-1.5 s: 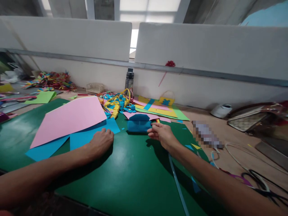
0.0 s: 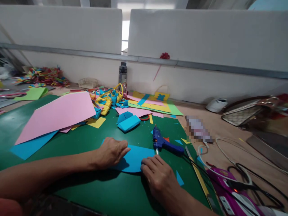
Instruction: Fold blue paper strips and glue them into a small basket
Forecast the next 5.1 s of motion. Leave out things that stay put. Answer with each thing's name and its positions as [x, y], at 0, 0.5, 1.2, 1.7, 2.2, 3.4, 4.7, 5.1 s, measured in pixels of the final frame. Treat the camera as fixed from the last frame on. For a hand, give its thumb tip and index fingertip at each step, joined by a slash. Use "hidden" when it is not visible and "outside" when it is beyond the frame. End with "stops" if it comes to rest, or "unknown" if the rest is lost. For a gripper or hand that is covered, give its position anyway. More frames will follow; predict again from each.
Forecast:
wide blue paper rectangle: [129, 158] [124, 156] [125, 157] [118, 148] [112, 142] [111, 132] [113, 132] [107, 131]
left hand: [128, 148]/[121, 152] [115, 123]/[112, 127] [120, 170]/[121, 174] [112, 158]/[112, 162] [112, 152]/[113, 155] [140, 159]/[138, 155] [137, 155]/[136, 152] [129, 146]/[130, 143]
right hand: [146, 166]/[141, 170] [147, 167]/[141, 171] [145, 168]/[141, 173] [148, 165]/[143, 168] [150, 154]/[145, 156] unknown

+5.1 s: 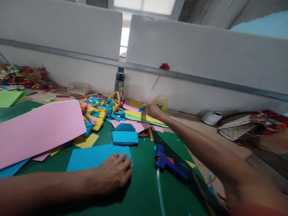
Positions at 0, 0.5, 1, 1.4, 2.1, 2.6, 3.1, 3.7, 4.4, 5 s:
long blue paper strip: [142, 109] [158, 163] outside outside outside outside outside [159, 196] outside outside
dark blue hot glue gun: [165, 162] [165, 162] [165, 162] [169, 157] stops
left hand: [127, 176]/[128, 172] [163, 215]/[156, 213] [146, 196]/[132, 198] [132, 213]/[122, 200] outside/[118, 215] outside/[121, 215] [135, 201]/[130, 201] outside/[111, 187] outside/[130, 214] [134, 210]/outside
right hand: [141, 112]/[141, 109] [160, 150]/[157, 153] [152, 199]/[150, 187] [183, 163]/[177, 160] outside outside/[155, 215] [165, 210]/[163, 215] [184, 194]/[182, 196] outside [167, 215]/[154, 210]

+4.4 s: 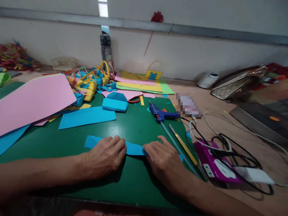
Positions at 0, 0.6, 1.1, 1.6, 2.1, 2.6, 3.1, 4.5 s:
left hand: [120, 153]/[122, 151] [123, 146]/[120, 153] [120, 144]/[117, 151] [121, 140]/[115, 146] [120, 140]/[114, 145] [119, 141]/[115, 144] [119, 141]/[114, 144] [120, 139]/[117, 142]
right hand: [147, 149]/[144, 155] [148, 146]/[139, 145] [145, 145]/[146, 153] [145, 143]/[147, 152] [145, 142]/[146, 150] stops

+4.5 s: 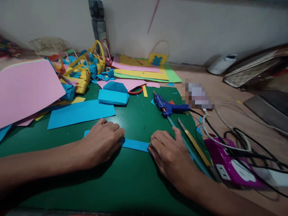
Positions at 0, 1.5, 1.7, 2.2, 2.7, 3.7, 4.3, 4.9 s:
long blue paper strip: [136, 145] [145, 152] [138, 150] [133, 148] [126, 148] [118, 147] stops
left hand: [121, 138]/[117, 141] [127, 144]/[127, 146] [131, 145]/[128, 148] [129, 148]/[128, 151] [117, 148]/[117, 152] [100, 141]/[96, 149] [97, 143]/[102, 146] [100, 146]/[98, 153]
right hand: [152, 144]/[152, 149] [168, 150]/[158, 149] [142, 150]/[141, 150] [134, 151]/[136, 153] [137, 148]/[137, 154] [135, 143]/[138, 153] [136, 144]/[136, 151] [136, 145]/[137, 153]

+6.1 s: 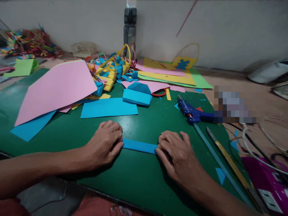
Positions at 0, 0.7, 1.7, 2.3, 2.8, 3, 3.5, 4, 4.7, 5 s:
long blue paper strip: [140, 146] [140, 147] [151, 149] [152, 149] [155, 150] [158, 152] [166, 155] [166, 155] [165, 154] [162, 154]
left hand: [122, 140]/[119, 144] [122, 141]/[119, 145] [126, 148]/[139, 150] [101, 138]/[114, 142] [138, 184]/[143, 157] [141, 186]/[146, 154] [146, 195]/[153, 158] [145, 193]/[153, 157] [143, 187]/[142, 160] [142, 184]/[147, 157]
right hand: [159, 145]/[160, 153] [158, 146]/[160, 154] [152, 154]/[141, 148] [164, 157]/[150, 152] [160, 158]/[148, 151] [168, 161]/[154, 153] [182, 153]/[173, 149] [180, 153]/[171, 149] [177, 167]/[162, 157] [169, 164]/[152, 153]

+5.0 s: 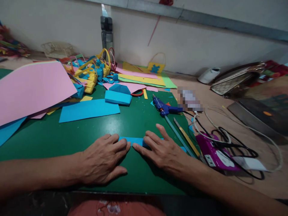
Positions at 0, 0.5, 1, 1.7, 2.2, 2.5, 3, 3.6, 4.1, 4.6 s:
long blue paper strip: [142, 142] [146, 142] [146, 143] [144, 142] [146, 143] [144, 141] [141, 138] stops
left hand: [127, 171]/[130, 148] [126, 170]/[130, 147] [122, 162]/[123, 151] [126, 152]/[122, 148] [138, 147]/[134, 147] [138, 143]/[133, 145] [131, 135]/[127, 142] [129, 132]/[122, 137] [128, 129]/[122, 137] [126, 130]/[122, 137]
right hand: [147, 150]/[134, 144] [170, 151]/[158, 145] [174, 151]/[166, 145] [161, 148]/[160, 146] [157, 149]/[155, 149] [153, 143]/[150, 144] [154, 137]/[153, 144] [157, 134]/[156, 142] [155, 132]/[155, 141] [158, 133]/[157, 141]

